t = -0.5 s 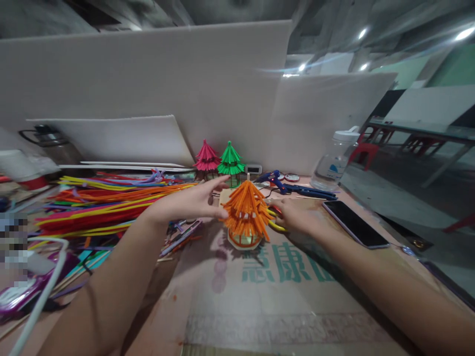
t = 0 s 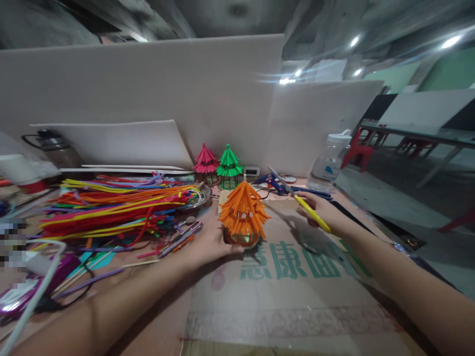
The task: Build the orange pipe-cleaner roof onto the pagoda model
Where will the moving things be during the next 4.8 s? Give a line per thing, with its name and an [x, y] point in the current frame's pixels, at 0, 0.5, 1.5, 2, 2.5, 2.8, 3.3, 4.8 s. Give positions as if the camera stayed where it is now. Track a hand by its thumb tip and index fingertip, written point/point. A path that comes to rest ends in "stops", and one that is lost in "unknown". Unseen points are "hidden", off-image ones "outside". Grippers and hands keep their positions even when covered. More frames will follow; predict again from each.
orange-roofed pagoda model: [243, 215] [241, 209] [247, 214] [248, 214] [247, 211] [241, 204] stops
scissors with yellow and red handles: [301, 203] [303, 213] [311, 243] [312, 245] [309, 244] [309, 238] [293, 218] [295, 224]
short orange pipe-cleaner offcut: hidden hidden hidden hidden hidden [191, 310] hidden [139, 345]
left hand: [244, 246]/[247, 220] [242, 223]/[243, 213] [242, 225]/[241, 211] [241, 225]/[241, 215] [241, 224]/[241, 210] [243, 219]/[239, 203] [244, 224]/[241, 209] [245, 227]/[245, 210]

